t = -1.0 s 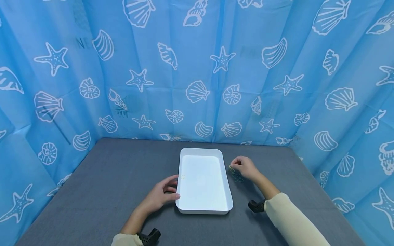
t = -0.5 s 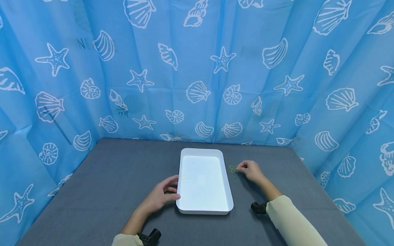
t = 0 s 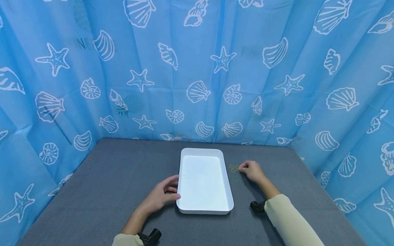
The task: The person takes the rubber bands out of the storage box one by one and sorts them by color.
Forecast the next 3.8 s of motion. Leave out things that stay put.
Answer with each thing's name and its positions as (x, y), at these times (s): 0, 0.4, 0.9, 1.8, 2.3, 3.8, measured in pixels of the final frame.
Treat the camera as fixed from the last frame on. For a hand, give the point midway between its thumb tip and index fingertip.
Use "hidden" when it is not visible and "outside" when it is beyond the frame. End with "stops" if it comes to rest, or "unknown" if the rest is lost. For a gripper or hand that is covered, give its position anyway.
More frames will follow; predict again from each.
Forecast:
right hand: (244, 170) (243, 171) (243, 169) (233, 151) (210, 153) (187, 176)

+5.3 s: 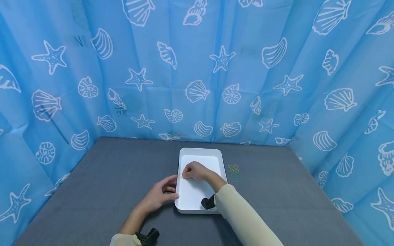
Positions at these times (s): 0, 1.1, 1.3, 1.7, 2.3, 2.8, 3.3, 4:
yellow rubber band: (183, 177) (198, 164) (203, 160) (218, 156) (230, 161) (233, 163) stops
right hand: (187, 176) (201, 163) (207, 159) (222, 155) (235, 160) (239, 162) stops

